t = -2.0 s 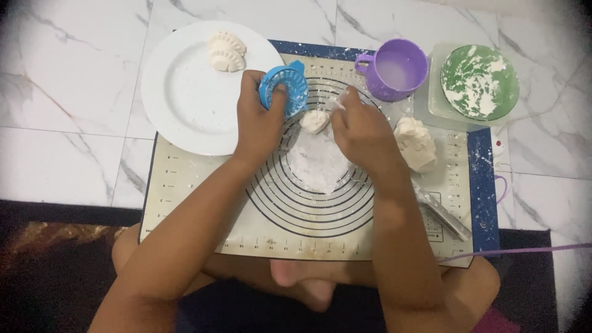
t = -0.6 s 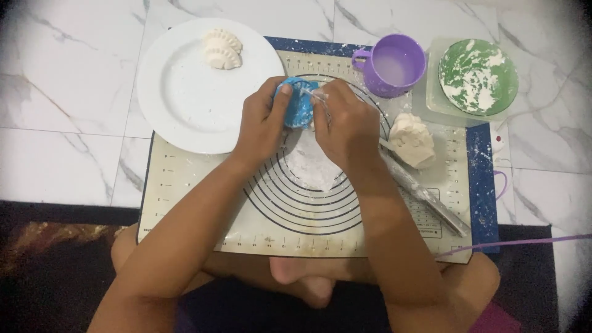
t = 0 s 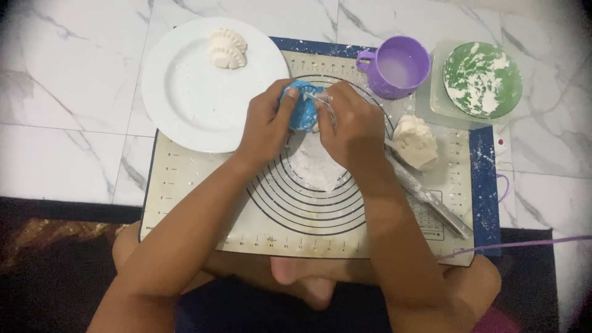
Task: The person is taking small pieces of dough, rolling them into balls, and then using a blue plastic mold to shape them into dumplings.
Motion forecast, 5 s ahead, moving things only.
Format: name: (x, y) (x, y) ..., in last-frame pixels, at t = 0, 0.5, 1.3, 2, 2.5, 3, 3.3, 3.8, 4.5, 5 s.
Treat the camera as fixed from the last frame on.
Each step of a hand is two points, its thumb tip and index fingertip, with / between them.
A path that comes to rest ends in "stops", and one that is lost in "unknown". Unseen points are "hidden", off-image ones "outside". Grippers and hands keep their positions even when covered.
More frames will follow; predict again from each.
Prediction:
blue plastic dumpling mold: (304, 105) (300, 105) (301, 90) (294, 85) (292, 84) (294, 85) (292, 82) (301, 81) (299, 84) (298, 87)
left hand: (290, 86)/(304, 86) (289, 87)/(303, 86) (292, 93)/(298, 83) (268, 82)/(285, 78) (267, 81)/(284, 77) (269, 84)/(284, 78) (268, 84)/(282, 77) (283, 94)/(290, 85) (274, 86)/(286, 79) (277, 89)/(286, 82)
right hand: (314, 99)/(321, 98) (316, 96)/(319, 96) (325, 97)/(331, 98) (324, 94)/(330, 97) (320, 95)/(323, 99) (324, 94)/(327, 97) (322, 99)/(326, 102) (320, 102)/(328, 97) (317, 111)/(324, 106) (314, 112)/(321, 110)

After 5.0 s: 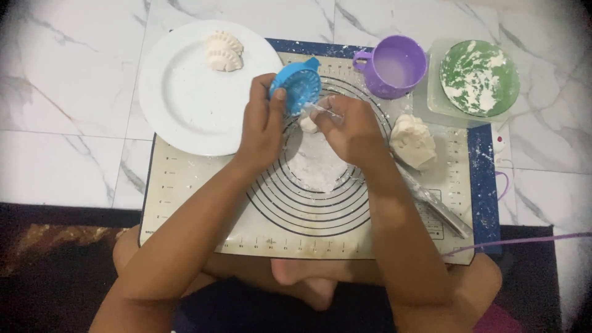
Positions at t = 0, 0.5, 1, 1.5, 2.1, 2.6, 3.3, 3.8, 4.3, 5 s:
blue plastic dumpling mold: (297, 88) (296, 85) (295, 90) (299, 89) (301, 89) (301, 88) (303, 88) (308, 85) stops
right hand: (313, 112)/(320, 110) (321, 110)/(325, 108) (309, 118)/(314, 112) (315, 119)/(320, 114) (311, 117)/(315, 117) (310, 116)/(317, 113) (312, 115)/(309, 127) (312, 113)/(315, 115) (312, 115)/(315, 119) (314, 115)/(310, 125)

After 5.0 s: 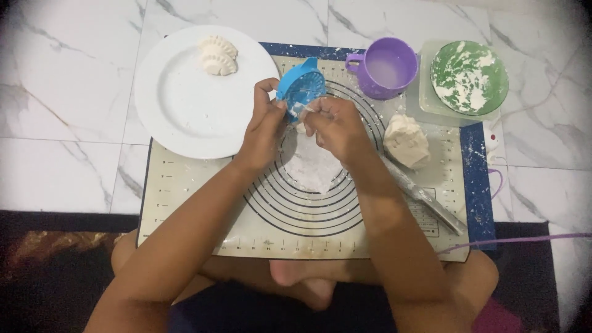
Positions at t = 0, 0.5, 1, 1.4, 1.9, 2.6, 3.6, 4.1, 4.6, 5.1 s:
blue plastic dumpling mold: (302, 89) (303, 89) (303, 88) (291, 78) (270, 74) (264, 191) stops
clear plastic knife: (316, 111) (316, 110) (316, 101) (330, 108) (333, 104) (347, 120) (347, 120) (347, 120) hidden hidden
small white dough ball: (302, 128) (302, 128) (302, 128) (302, 128) (302, 128) (294, 125) hidden hidden (327, 96) (376, 117)
left hand: (277, 99)/(281, 89) (280, 103)/(284, 90) (279, 102)/(284, 91) (268, 93)/(270, 81) (244, 80)/(251, 65) (278, 169)/(274, 170) (258, 107)/(263, 105) (257, 98)/(257, 92) (250, 89)/(248, 86) (251, 89)/(249, 87)
right hand: (306, 117)/(302, 127) (304, 113)/(301, 121) (311, 106)/(310, 113) (320, 111)/(329, 107) (328, 109)/(339, 99) (301, 142)/(306, 108) (306, 153)/(313, 134) (320, 165)/(321, 151) (359, 60)/(328, 67) (335, 81)/(337, 104)

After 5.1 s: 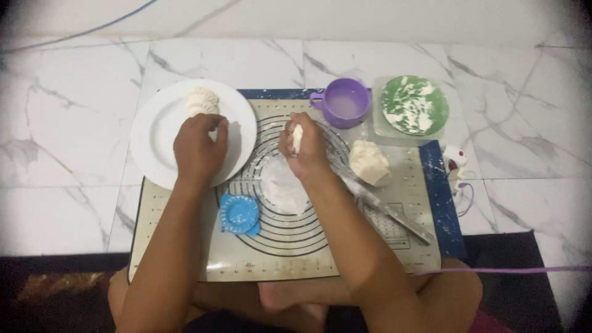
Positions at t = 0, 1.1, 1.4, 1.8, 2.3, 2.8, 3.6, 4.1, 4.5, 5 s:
small white dough ball: (297, 138) (295, 147) (285, 128) (294, 145) (291, 134) (296, 146) (297, 145) (294, 148) (290, 136) (301, 146)
left hand: (222, 124)/(222, 123) (243, 114)/(244, 116) (228, 109)/(232, 109) (227, 110)/(232, 110) (228, 107)/(233, 107) stops
right hand: (292, 112)/(295, 131) (292, 109)/(302, 133) (292, 110)/(287, 106) (295, 110)/(294, 133) (293, 108)/(288, 115) (297, 109)/(300, 134) (298, 110)/(300, 133) (302, 107)/(296, 133) (294, 115)/(290, 118) (307, 110)/(307, 135)

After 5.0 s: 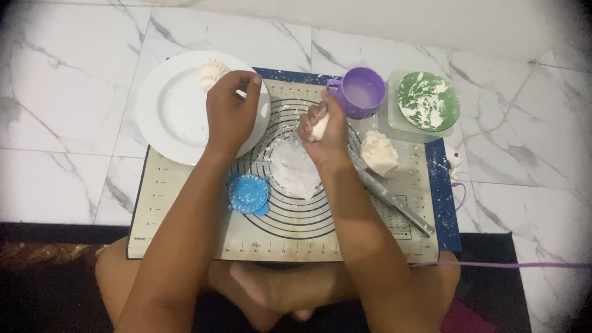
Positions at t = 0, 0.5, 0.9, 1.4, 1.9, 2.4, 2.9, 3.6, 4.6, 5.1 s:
small white dough ball: (320, 127) (321, 123) (312, 108) (342, 110) (365, 83) (433, 14) (435, 23) (324, 124) (329, 129) (314, 114)
right hand: (327, 91)/(326, 117) (329, 88)/(324, 111) (319, 87)/(315, 88) (356, 80)/(346, 93) (366, 95)/(366, 78) (423, 26)/outside (426, 29)/(450, 7) (345, 86)/(323, 110) (343, 87)/(333, 115) (323, 95)/(316, 94)

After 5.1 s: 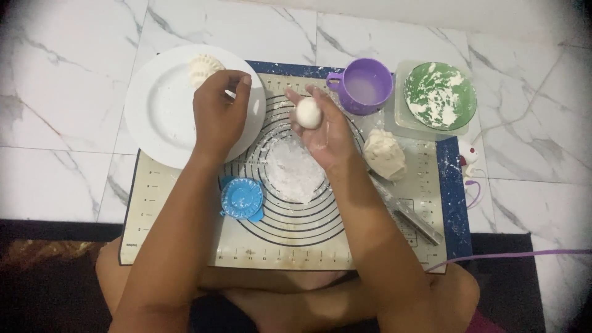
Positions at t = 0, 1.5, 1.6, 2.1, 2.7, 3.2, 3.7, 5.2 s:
small white dough ball: (308, 113) (320, 127) (311, 116) (328, 128) (327, 127) (315, 114) (318, 116) (319, 111)
right hand: (318, 93)/(311, 90) (332, 88)/(324, 114) (325, 98)/(315, 98) (348, 84)/(334, 118) (352, 82)/(333, 111) (322, 88)/(312, 92) (338, 87)/(323, 99) (328, 86)/(317, 88)

